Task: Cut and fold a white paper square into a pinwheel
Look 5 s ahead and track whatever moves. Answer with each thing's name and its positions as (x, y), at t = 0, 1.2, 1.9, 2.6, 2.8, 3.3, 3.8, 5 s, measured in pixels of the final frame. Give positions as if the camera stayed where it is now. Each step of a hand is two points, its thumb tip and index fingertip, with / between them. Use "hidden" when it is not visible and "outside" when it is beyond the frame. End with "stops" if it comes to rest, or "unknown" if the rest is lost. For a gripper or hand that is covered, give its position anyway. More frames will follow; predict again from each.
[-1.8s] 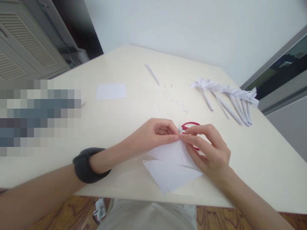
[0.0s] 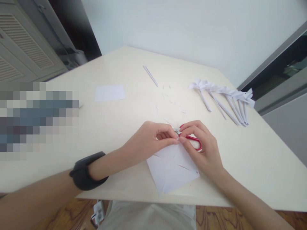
white paper square with diagonal slits: (171, 164) (169, 164) (169, 166) (170, 165) (170, 165) (168, 165) (170, 161) (175, 168)
left hand: (179, 140)/(179, 144) (179, 140)/(177, 144) (178, 142)/(178, 144) (179, 142)/(177, 137) (178, 142)/(177, 138) (179, 142)/(177, 139) (179, 138)/(177, 139) (179, 141)/(178, 143)

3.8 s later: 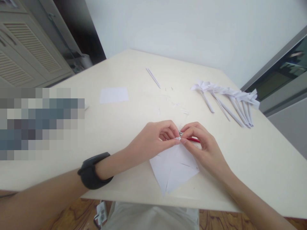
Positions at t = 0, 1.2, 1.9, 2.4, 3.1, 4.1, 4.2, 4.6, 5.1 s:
white paper square with diagonal slits: (173, 163) (179, 170) (179, 168) (175, 168) (164, 159) (165, 153) (164, 153) (166, 153) (165, 156)
left hand: (182, 140)/(180, 140) (182, 143)/(181, 145) (182, 140)/(184, 142) (185, 140)/(186, 140) (180, 136)/(180, 138) (176, 132)/(180, 133) (176, 132)/(179, 134) (173, 133)/(179, 132) (175, 132)/(179, 133)
right hand: (183, 141)/(183, 144) (182, 143)/(184, 143) (186, 139)/(186, 140) (187, 141)/(187, 141) (188, 138)/(185, 133) (183, 142)/(191, 133) (184, 144)/(194, 133) (182, 145)/(192, 133) (182, 145)/(196, 136)

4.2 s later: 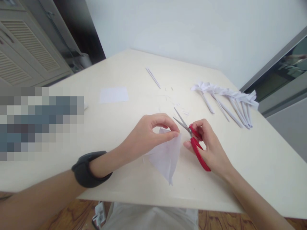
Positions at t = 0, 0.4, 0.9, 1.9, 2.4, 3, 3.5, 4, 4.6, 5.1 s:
white paper square with diagonal slits: (165, 153) (166, 154) (165, 156) (165, 154) (169, 155) (169, 156) (170, 156) stops
right hand: (184, 144)/(194, 134) (183, 146)/(193, 134) (183, 145)/(196, 137) (182, 148)/(192, 134) (186, 146)/(193, 134) (187, 143)/(195, 135) (188, 143)/(195, 134) (192, 143)/(198, 134) (192, 145)/(198, 135) (189, 146)/(196, 136)

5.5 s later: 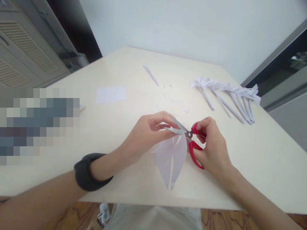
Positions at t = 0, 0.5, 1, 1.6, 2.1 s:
white paper square with diagonal slits: (171, 157) (168, 152) (169, 156) (176, 161) (173, 161)
red-handled scissors: (191, 137) (195, 130) (187, 131) stops
right hand: (191, 144)/(198, 133) (189, 136)/(197, 128) (191, 133)/(187, 128) (185, 137)/(180, 134) (186, 136)/(183, 138)

